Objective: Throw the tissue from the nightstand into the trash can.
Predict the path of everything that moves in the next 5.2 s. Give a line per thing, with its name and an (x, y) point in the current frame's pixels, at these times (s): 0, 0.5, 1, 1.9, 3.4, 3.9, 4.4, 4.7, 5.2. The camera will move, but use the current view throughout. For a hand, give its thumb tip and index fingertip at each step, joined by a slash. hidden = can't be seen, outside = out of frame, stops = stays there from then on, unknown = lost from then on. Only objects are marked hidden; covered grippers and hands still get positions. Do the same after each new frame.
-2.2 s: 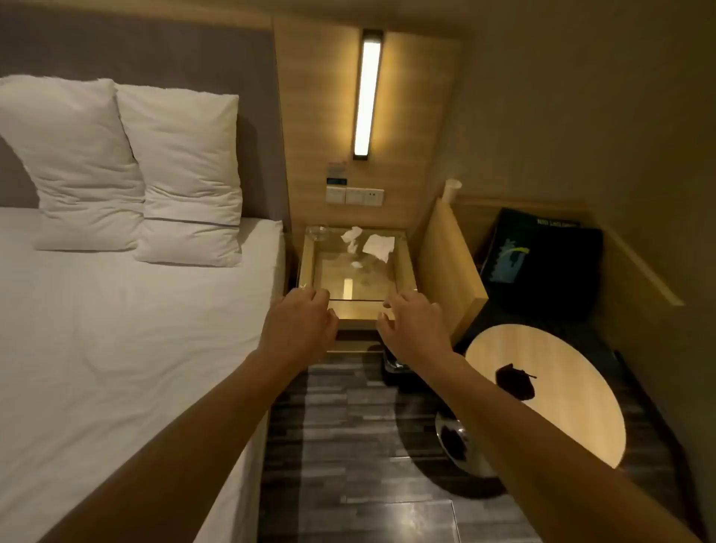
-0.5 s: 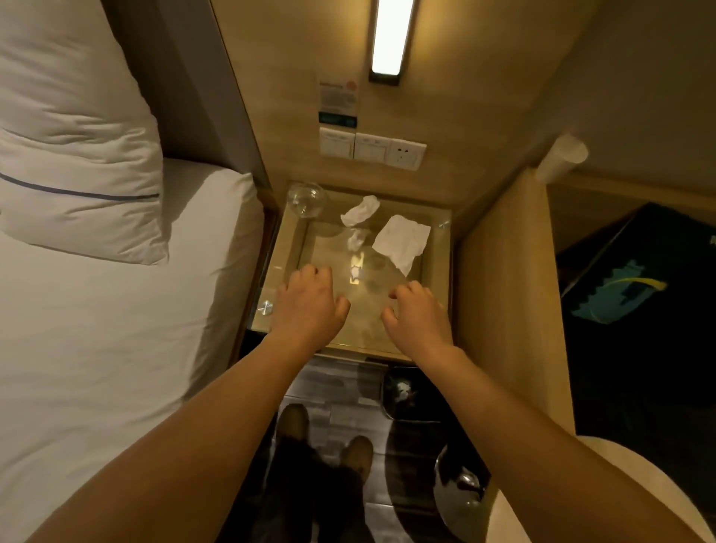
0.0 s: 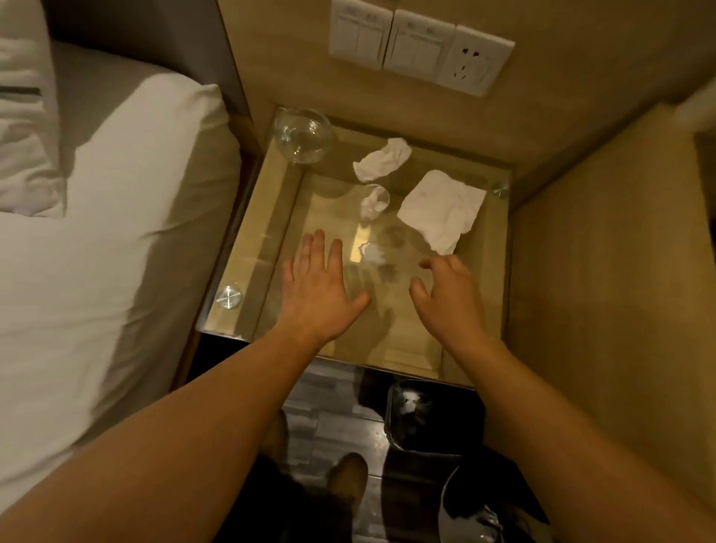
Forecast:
flat white tissue: (442, 208) (435, 199) (422, 218) (438, 420) hidden hidden hidden hidden hidden
small clear cup stuffed with tissue: (374, 203) (374, 203) (374, 203) (374, 203) (384, 204) (478, 367) (443, 414) hidden hidden
left hand: (369, 285)/(335, 237) (384, 288)/(340, 238) stops
right hand: (415, 277)/(423, 262) (423, 220)/(443, 197) (427, 227)/(425, 227) (443, 432)/(442, 431) (361, 209)/(385, 193) (454, 368)/(483, 349) (425, 420)/(452, 408) (441, 401)/(462, 396) (382, 195)/(408, 178)

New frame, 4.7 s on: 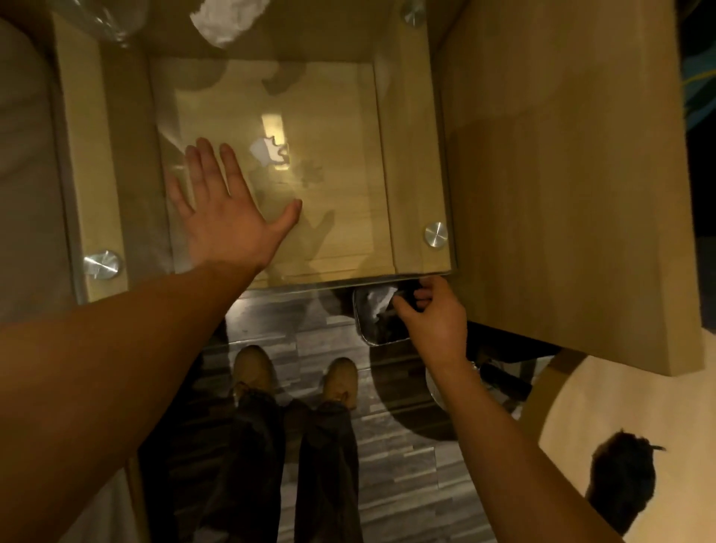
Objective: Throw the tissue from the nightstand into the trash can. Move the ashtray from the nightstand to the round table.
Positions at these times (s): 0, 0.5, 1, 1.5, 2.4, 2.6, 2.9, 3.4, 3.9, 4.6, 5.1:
long crumpled white tissue: (227, 18) (227, 18) (234, 17) (296, 64) (407, 315) hidden hidden hidden hidden hidden hidden
round glass ashtray: (103, 13) (103, 13) (103, 13) (103, 13) (103, 13) (103, 13) (103, 13) (103, 13) (103, 13) outside (128, 1)
left hand: (296, 195)/(218, 143) (294, 195)/(221, 150) (290, 190)/(224, 151) (294, 195)/(220, 148) (298, 198)/(219, 144) (297, 197)/(219, 145) (295, 196)/(217, 144) (180, 114)/(179, 119) outside outside/(50, 3) outside/(55, 3)
right hand: (396, 298)/(418, 285) (241, 58)/(275, 22) (215, 23)/(232, 0) (279, 65)/(296, 70) (409, 323)/(426, 306) (413, 329)/(431, 312) (398, 311)/(410, 291) (257, 124)/(283, 103) outside outside (178, 9)/(181, 7)

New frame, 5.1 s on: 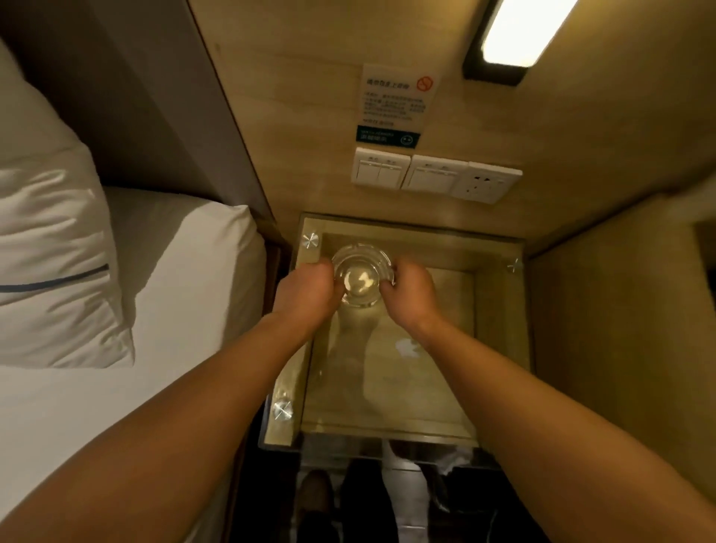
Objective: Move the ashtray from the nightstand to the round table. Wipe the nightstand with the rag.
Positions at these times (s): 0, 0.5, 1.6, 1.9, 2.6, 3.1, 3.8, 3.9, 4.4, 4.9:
round glass ashtray: (361, 274) (542, 440) outside outside outside outside outside outside outside hidden
black rag: outside outside outside outside outside outside outside outside outside (362, 358)
left hand: (339, 273)/(327, 275) (522, 431)/(501, 403) outside outside outside outside outside outside outside (327, 346)/(327, 346)
right hand: (387, 282)/(387, 278) (577, 464)/(580, 449) outside outside outside outside outside outside outside (390, 360)/(392, 356)

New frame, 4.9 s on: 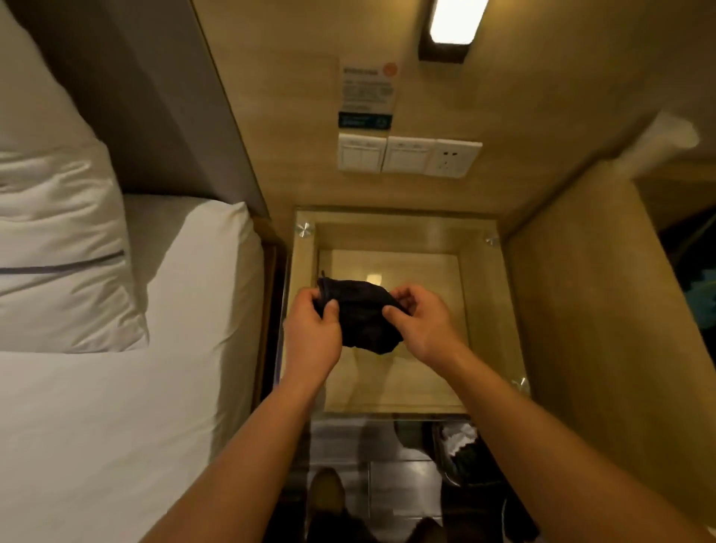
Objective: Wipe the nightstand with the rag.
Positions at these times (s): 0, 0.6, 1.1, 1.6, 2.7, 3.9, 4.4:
black rag: (361, 313) (322, 222) (328, 219) (327, 223) (320, 279) (316, 400) (363, 333)
left hand: (329, 299)/(329, 299) (294, 212)/(290, 214) (326, 218)/(305, 199) (355, 232)/(330, 205) (339, 296)/(330, 268) (335, 427)/(328, 393) (345, 321)/(361, 321)
right hand: (386, 309)/(387, 304) (338, 213)/(340, 208) (355, 239)/(366, 218) (361, 287)/(380, 236) (361, 289)/(379, 237) (360, 290)/(380, 238) (357, 286)/(335, 292)

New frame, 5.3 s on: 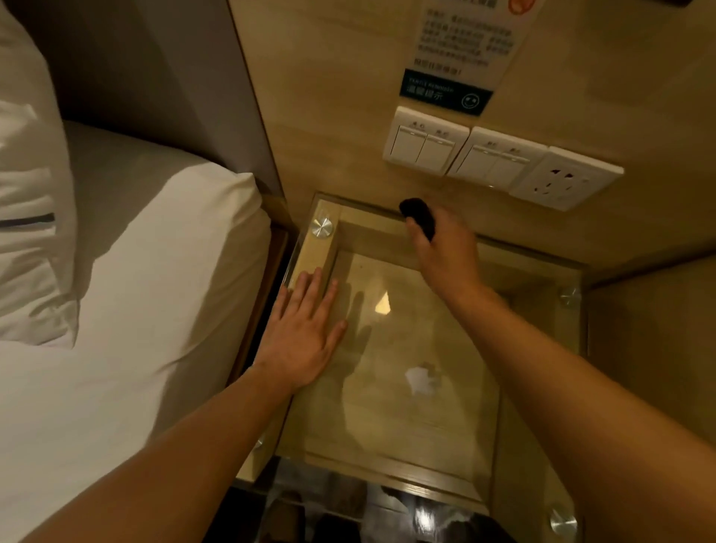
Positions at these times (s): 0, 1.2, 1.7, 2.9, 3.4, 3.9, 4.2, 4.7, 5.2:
black rag: (421, 217) (397, 270) (387, 336) (360, 477) outside (459, 259) (458, 251) (453, 297) (438, 396)
left hand: (344, 319)/(333, 274) (341, 320)/(330, 277) (339, 320)/(330, 278) (341, 325)/(331, 280) (382, 346)/(376, 300) (387, 347)/(381, 302) stops
right hand: (410, 218)/(416, 204) (380, 289)/(368, 263) (366, 360)/(355, 326) (336, 515)/(326, 467) outside/(331, 531) (466, 277)/(448, 245) (445, 266)/(438, 239) (440, 316)/(430, 287) (424, 424)/(415, 385)

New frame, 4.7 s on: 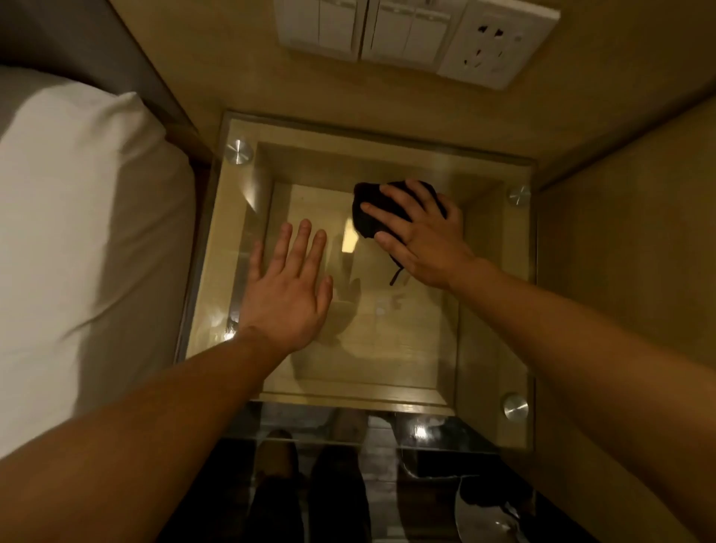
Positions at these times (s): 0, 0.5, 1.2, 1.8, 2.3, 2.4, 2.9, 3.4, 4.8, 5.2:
black rag: (394, 210) (387, 315) (378, 422) (467, 254) (425, 167) (423, 168) (424, 222) (428, 328) (492, 178) (485, 184)
left hand: (327, 273)/(316, 228) (329, 274)/(316, 230) (329, 278)/(316, 232) (394, 283)/(383, 240) (392, 285)/(380, 243) (391, 285)/(380, 243) (392, 284)/(381, 241) (393, 285)/(381, 242) (450, 278)/(438, 235) (450, 279)/(439, 235)
right hand: (381, 233)/(369, 204) (375, 344)/(363, 308) (371, 452)/(353, 417) (473, 269)/(464, 234) (420, 172)/(410, 155) (416, 177)/(409, 157) (422, 235)/(411, 211) (427, 343)/(416, 315) (499, 186)/(486, 164) (490, 196)/(474, 175)

